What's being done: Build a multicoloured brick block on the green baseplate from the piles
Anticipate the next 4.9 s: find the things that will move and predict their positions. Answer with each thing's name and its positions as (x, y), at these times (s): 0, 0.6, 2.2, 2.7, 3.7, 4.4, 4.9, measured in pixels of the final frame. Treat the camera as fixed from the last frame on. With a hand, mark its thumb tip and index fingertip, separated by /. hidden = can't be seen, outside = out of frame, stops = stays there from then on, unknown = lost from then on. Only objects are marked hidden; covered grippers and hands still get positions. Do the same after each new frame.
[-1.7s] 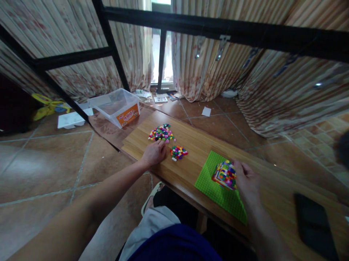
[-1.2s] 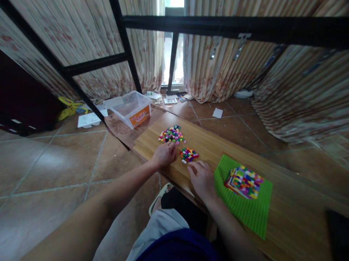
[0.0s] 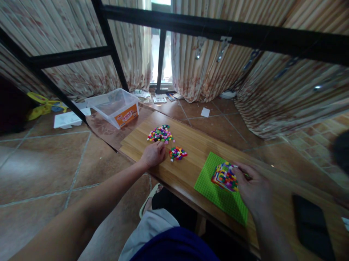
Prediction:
red brick: (185, 154) (185, 154) (185, 154) (185, 154) (188, 157) (222, 167) (226, 166)
right hand: (234, 168)/(232, 164) (229, 167)/(226, 167) (226, 166)/(227, 163) (253, 157)/(252, 158) (187, 156)/(185, 158) (224, 167)/(220, 165) (228, 165)/(224, 165)

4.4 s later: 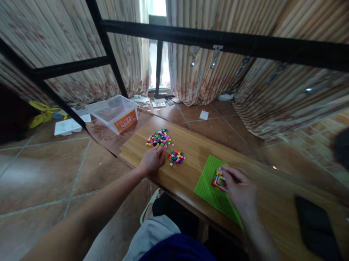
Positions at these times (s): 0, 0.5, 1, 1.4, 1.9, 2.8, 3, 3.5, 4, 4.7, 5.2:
pink brick: hidden hidden hidden hidden hidden hidden (185, 158) (185, 158) (184, 160) (230, 171) (227, 170)
right hand: (224, 170)/(220, 168) (227, 168)/(224, 168) (226, 169)/(224, 169) (227, 169)/(225, 168) (227, 172)/(224, 169) (227, 164)/(225, 166) (227, 165)/(225, 166) (196, 165)/(192, 162) (185, 159)/(183, 162) (232, 175)/(228, 173) (227, 172)/(225, 170)

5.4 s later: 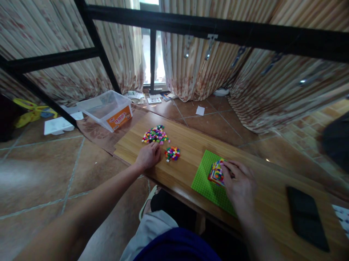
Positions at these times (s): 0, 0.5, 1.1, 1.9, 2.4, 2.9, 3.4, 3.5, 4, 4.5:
right hand: (222, 166)/(221, 164) (223, 169)/(222, 165) (222, 169)/(221, 165) (222, 170)/(220, 165) (222, 170)/(220, 165) (222, 169)/(219, 165) (197, 182)/(193, 177) (189, 182)/(185, 178) (168, 164)/(166, 163) (172, 172)/(169, 174)

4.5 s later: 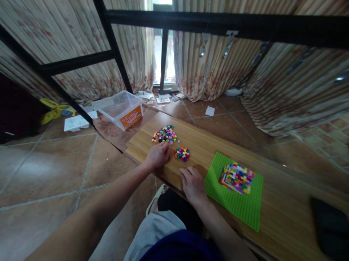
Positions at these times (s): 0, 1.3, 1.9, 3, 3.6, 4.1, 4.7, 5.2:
small red brick: hidden hidden hidden hidden (184, 161) (191, 165) (210, 200) hidden
left hand: (169, 149)/(169, 151) (169, 149)/(169, 151) (169, 149)/(170, 151) (169, 149)/(169, 152) (170, 149)/(169, 151) (169, 149)/(169, 152) (213, 203)/(208, 212) (230, 220)/(217, 222)
right hand: (182, 173)/(179, 174) (241, 169)/(240, 169) (237, 167)/(239, 166) (234, 167)/(234, 163) (184, 161)/(185, 161) (191, 167)/(190, 169) (214, 204)/(206, 199) (224, 217)/(218, 218)

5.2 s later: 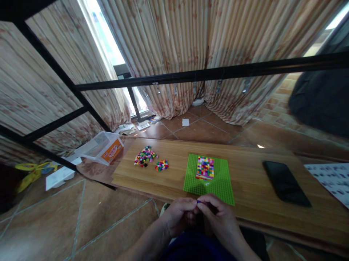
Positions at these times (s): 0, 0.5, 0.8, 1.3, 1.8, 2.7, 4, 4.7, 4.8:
purple brick: (198, 202) (211, 165) (206, 161) (205, 162) (205, 163) hidden hidden hidden hidden
small red brick: hidden hidden hidden hidden hidden hidden (208, 174) (206, 162) (206, 162)
left hand: (199, 203)/(195, 210) (179, 176)/(178, 180) (177, 178)/(178, 180) (178, 178)/(179, 180) (178, 179)/(179, 180) (179, 179)/(180, 181) (197, 176)/(199, 185) (183, 182)/(186, 185) (183, 182)/(186, 186)
right hand: (197, 204)/(196, 207) (213, 165)/(210, 165) (205, 162)/(203, 164) (205, 163)/(206, 162) (206, 166)/(204, 163) (205, 166)/(203, 164) (209, 175)/(207, 174) (207, 163)/(207, 163) (207, 163)/(207, 163)

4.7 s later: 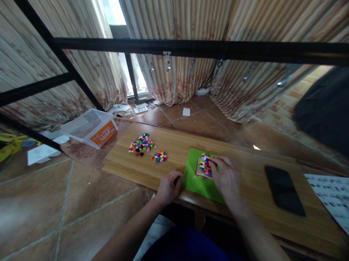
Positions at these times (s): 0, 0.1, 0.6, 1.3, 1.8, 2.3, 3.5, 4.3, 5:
small pile of multicoloured bricks: (160, 157) (160, 157) (160, 157) (160, 157) (160, 157) (160, 158) (169, 172) (171, 171) hidden
left hand: (181, 178)/(184, 181) (181, 178)/(184, 182) (181, 179)/(184, 182) (181, 179)/(183, 183) (180, 179)/(183, 183) (162, 165)/(157, 153) (161, 158)/(162, 147) (171, 167)/(177, 163) (171, 166)/(176, 162)
right hand: (211, 161)/(209, 161) (211, 162)/(209, 161) (211, 166)/(208, 162) (211, 167)/(207, 161) (212, 163)/(208, 161) (221, 181)/(219, 177) (175, 172)/(174, 169) (176, 173)/(173, 171) (202, 175)/(202, 173)

